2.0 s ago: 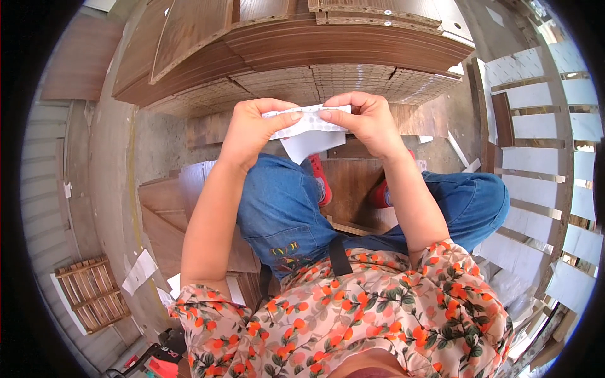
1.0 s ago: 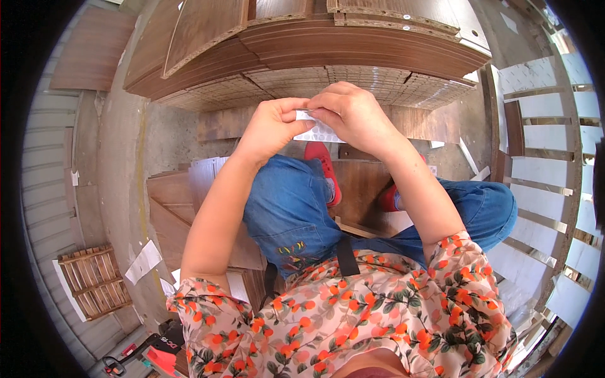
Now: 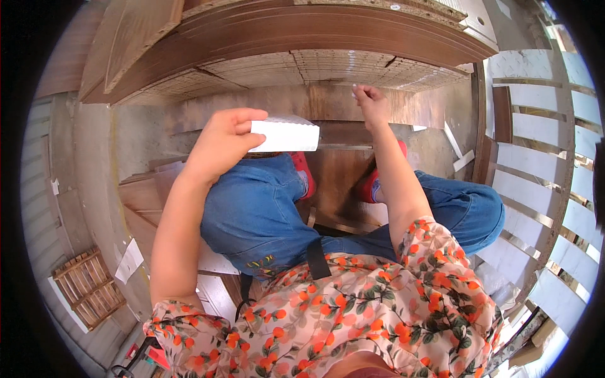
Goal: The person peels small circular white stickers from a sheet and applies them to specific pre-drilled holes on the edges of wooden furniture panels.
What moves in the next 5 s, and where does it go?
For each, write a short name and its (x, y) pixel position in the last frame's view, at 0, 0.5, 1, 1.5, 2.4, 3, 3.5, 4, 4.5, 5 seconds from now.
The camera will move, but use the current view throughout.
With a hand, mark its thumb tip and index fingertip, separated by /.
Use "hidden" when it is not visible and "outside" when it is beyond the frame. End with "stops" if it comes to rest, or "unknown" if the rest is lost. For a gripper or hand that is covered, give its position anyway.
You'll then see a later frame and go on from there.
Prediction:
white sheet of round stickers: (285, 135) (285, 143) (288, 141) (288, 144) (290, 144) (285, 144) (280, 139) (270, 135) (274, 142) (280, 143)
small round white stickers: (354, 90) (345, 81) (353, 85) (345, 83) hidden hidden hidden hidden hidden hidden
small round white stickers: hidden hidden hidden hidden hidden hidden hidden (283, 108) (345, 89) (346, 87)
left hand: (262, 140)/(266, 117) (259, 147)/(263, 126) (261, 144)/(267, 125) (261, 150)/(266, 130) (264, 152)/(270, 134) (271, 141)/(271, 112) (271, 134)/(272, 116) (258, 140)/(256, 123) (258, 148)/(256, 133) (265, 153)/(267, 134)
right hand: (355, 89)/(355, 89) (345, 81)/(345, 81) (353, 85)/(358, 86) (346, 82)/(355, 83) (345, 87)/(359, 86) (326, 93)/(326, 92) (286, 128)/(282, 122) (291, 113)/(288, 110) (345, 89)/(344, 88) (347, 89)/(347, 89)

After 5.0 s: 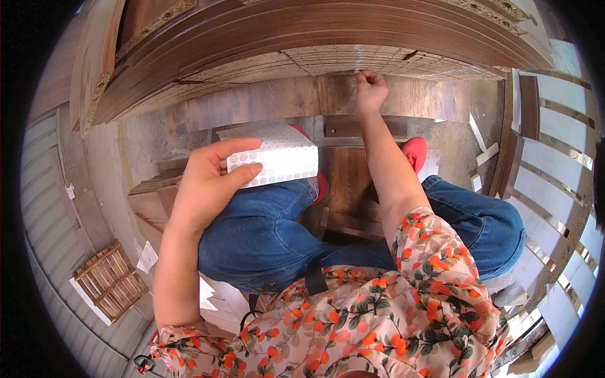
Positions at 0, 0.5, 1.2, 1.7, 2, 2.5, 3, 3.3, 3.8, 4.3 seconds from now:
white sheet of round stickers: (274, 158) (280, 158) (279, 157) (280, 159) (270, 161) (266, 158) (265, 138) (264, 86) (268, 88) (259, 99)
small round white stickers: (357, 72) (355, 73) (352, 73) (345, 71) hidden hidden hidden hidden hidden hidden
left hand: (258, 172)/(261, 147) (262, 172)/(265, 146) (257, 173)/(260, 148) (252, 173)/(253, 147) (242, 175)/(242, 151) (237, 171)/(239, 147) (245, 139)/(247, 117) (254, 85)/(249, 70) (263, 91)/(265, 76) (256, 104)/(260, 86)
right hand: (359, 73)/(359, 73) (355, 75)/(362, 74) (357, 75)/(367, 75) (345, 74)/(358, 71) (344, 69)/(356, 68) (348, 75)/(355, 77) (341, 74)/(341, 73) (312, 78)/(303, 80) (305, 75)/(300, 76) (280, 96)/(275, 90)

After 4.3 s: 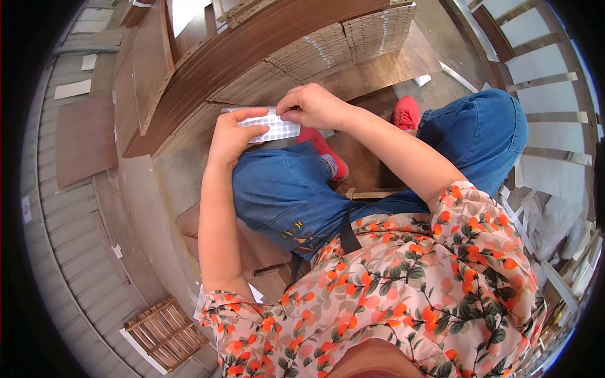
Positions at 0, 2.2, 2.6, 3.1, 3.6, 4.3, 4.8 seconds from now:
white sheet of round stickers: (269, 126) hidden (267, 188) (273, 184) (271, 182) (269, 179) (258, 143)
right hand: (287, 118)/(281, 114) (344, 69)/(349, 70) (339, 69)/(344, 69) (339, 68)/(348, 66) (342, 69)/(349, 66) (339, 84)/(336, 75) (304, 107)/(302, 109)

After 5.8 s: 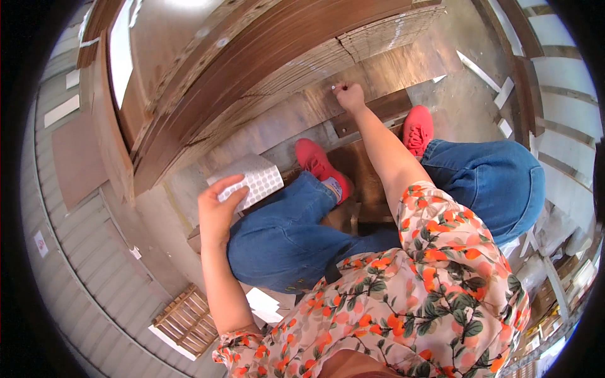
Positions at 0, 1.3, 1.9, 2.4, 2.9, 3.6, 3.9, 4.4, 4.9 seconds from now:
white sheet of round stickers: (251, 181) (250, 208) (254, 169) (266, 194) (267, 194) (264, 191) (272, 190) (275, 184) (257, 172)
left hand: (245, 196)/(241, 184) (243, 231)/(238, 218) (256, 182)/(240, 173) (275, 205)/(248, 191) (258, 203)/(255, 190) (260, 183)/(250, 171) (267, 181)/(254, 171) (274, 180)/(260, 165) (262, 186)/(248, 180)
right hand: (330, 92)/(331, 93) (333, 86)/(333, 83) (275, 151)/(254, 125) (280, 185)/(258, 171) (260, 180)/(260, 171) (254, 185)/(243, 190) (264, 184)/(254, 191) (266, 182)/(257, 187) (280, 76)/(281, 76)

